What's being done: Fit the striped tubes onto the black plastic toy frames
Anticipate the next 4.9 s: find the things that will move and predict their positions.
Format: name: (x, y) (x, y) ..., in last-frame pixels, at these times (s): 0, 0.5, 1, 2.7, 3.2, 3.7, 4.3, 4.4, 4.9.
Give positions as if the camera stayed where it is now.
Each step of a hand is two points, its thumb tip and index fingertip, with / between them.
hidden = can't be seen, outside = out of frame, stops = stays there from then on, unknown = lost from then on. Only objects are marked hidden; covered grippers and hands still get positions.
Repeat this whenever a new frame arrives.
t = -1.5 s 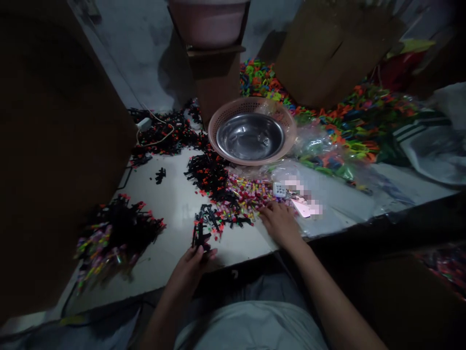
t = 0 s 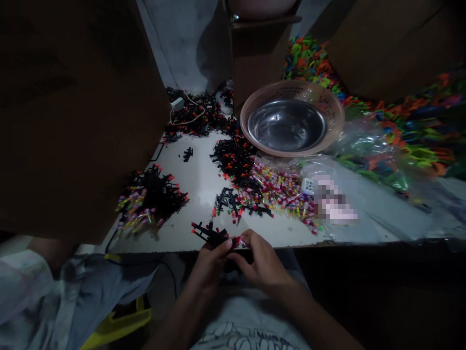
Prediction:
black plastic toy frame: (212, 235) (213, 236) (173, 198) hidden hidden hidden hidden hidden hidden
black plastic toy frame with green tip: hidden hidden hidden (238, 221) (241, 214) (244, 207) (237, 217) (236, 219) (197, 198)
striped tube: hidden hidden hidden (266, 235) (267, 220) (271, 215) (265, 226) (263, 229) hidden
left hand: (233, 242)/(229, 237) (235, 240)/(232, 238) (180, 209)/(171, 198) (261, 229)/(251, 227) unknown
right hand: (236, 252)/(239, 247) (237, 247)/(235, 255) (281, 211)/(275, 203) (262, 240)/(265, 225) (266, 227)/(270, 221) (275, 220)/(273, 217) (265, 232)/(263, 231) (262, 233)/(261, 235) (313, 200)/(330, 190)

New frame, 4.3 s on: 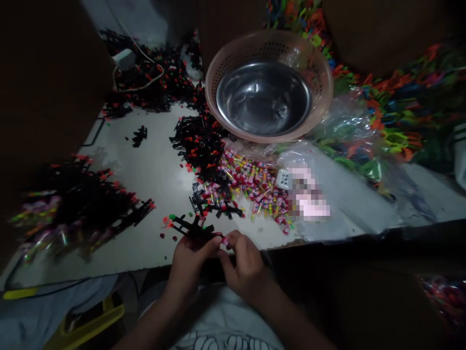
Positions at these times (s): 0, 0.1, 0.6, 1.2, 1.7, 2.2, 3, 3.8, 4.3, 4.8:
black plastic toy frame with green tip: (193, 230) (191, 233) (138, 206) (133, 213) hidden hidden hidden hidden hidden hidden
black plastic toy frame: hidden hidden hidden hidden hidden (194, 208) (168, 245) (133, 207) hidden hidden
striped tube: hidden hidden hidden hidden hidden (248, 210) (208, 254) hidden hidden hidden
left hand: (220, 238)/(216, 233) (219, 241)/(216, 237) (146, 226)/(144, 221) (170, 229)/(171, 217) (175, 203)/(199, 192) (182, 208)/(185, 205) (197, 258)/(194, 245) (137, 225)/(138, 218) (200, 184)/(213, 169) (188, 191)/(184, 185)
right hand: (226, 249)/(223, 248) (222, 251)/(222, 252) (285, 203)/(305, 190) (294, 191)/(315, 185) (271, 210)/(267, 199) (248, 218)/(249, 214) (212, 260)/(208, 256) (242, 218)/(244, 207) (232, 220)/(229, 210) (242, 199)/(235, 190)

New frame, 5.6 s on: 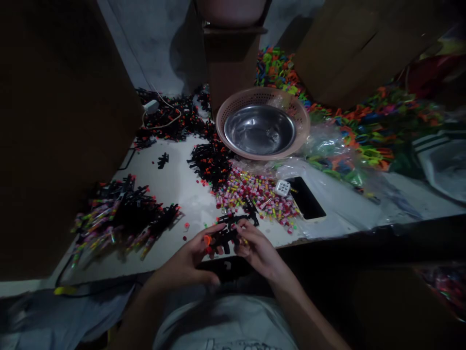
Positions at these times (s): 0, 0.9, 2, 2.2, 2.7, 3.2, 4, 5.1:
black plastic toy frame: (222, 238) (205, 234) (193, 226) (168, 213) hidden hidden hidden hidden
striped tube: (243, 239) (232, 243) (217, 238) hidden hidden hidden hidden hidden
black plastic toy frame with green tip: (232, 220) (232, 220) (232, 220) (232, 220) (232, 220) (232, 219) (208, 230) (160, 207)
striped tube: hidden hidden hidden hidden hidden (265, 221) (238, 236) hidden
left hand: (221, 271)/(224, 227) (224, 242)/(220, 237) (208, 231)/(205, 229) (169, 221)/(166, 216) (228, 220)/(229, 209) (226, 229)/(230, 218) (229, 235)/(228, 229) (167, 221)/(162, 213)
right hand: (236, 231)/(239, 230) (238, 244)/(234, 243) (218, 244)/(220, 236) (253, 219)/(251, 212) (263, 220)/(264, 216) (266, 224)/(261, 216) (240, 238)/(239, 233) (262, 218)/(261, 209)

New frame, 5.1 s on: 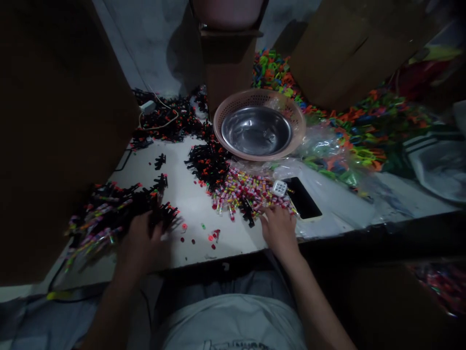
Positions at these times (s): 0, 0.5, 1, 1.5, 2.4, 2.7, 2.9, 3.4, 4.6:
black plastic toy frame: (247, 213) (247, 213) (247, 213) (230, 221) (211, 228) (208, 231) (205, 233) (208, 237) (195, 233)
striped tube: hidden hidden hidden (250, 232) (241, 236) (238, 238) (237, 239) (237, 243) (220, 241)
left hand: (164, 223)/(159, 215) (215, 207)/(215, 197) (232, 217)/(234, 210) (238, 230)/(237, 222) (228, 235)/(216, 226) (227, 238)/(214, 229) (227, 238)/(213, 232) (228, 241)/(215, 233) (214, 235)/(210, 230)
right hand: (260, 218)/(259, 209) (267, 220)/(265, 210) (252, 223)/(250, 215) (243, 229)/(243, 229) (244, 240)/(241, 240) (242, 243)/(240, 245) (241, 246)/(238, 249) (242, 243)/(239, 249) (219, 246)/(219, 245)

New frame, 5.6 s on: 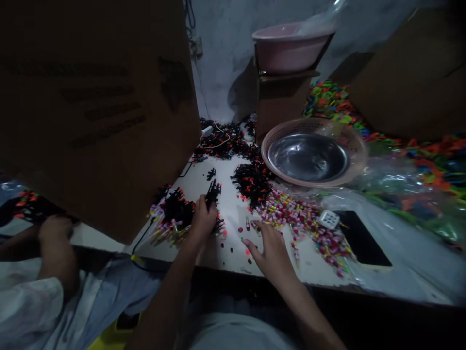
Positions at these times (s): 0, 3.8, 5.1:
left hand: (217, 203)/(213, 199) (246, 170)/(245, 170) (240, 189)/(243, 187)
right hand: (247, 238)/(253, 222) (285, 243)/(283, 235) (271, 227)/(265, 222)

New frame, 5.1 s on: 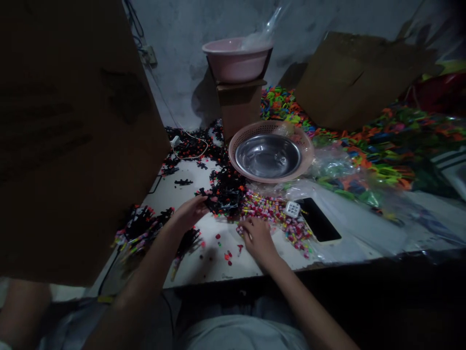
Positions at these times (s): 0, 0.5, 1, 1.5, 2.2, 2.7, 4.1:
black plastic toy frame with green tip: (206, 198) (230, 242) (237, 255) (216, 252) (216, 252) hidden hidden
striped tube: (241, 229) (251, 261) (253, 264) (246, 260) (241, 261) hidden hidden
left hand: (210, 199)/(214, 197) (230, 243)/(222, 231) (242, 268)/(240, 243) (232, 252)/(232, 246) (235, 259)/(235, 254) unknown
right hand: (244, 230)/(239, 227) (252, 256)/(249, 257) (256, 254)/(250, 257) (249, 263)/(243, 251) (240, 265)/(238, 262) (262, 244)/(259, 238) (245, 257)/(237, 246)

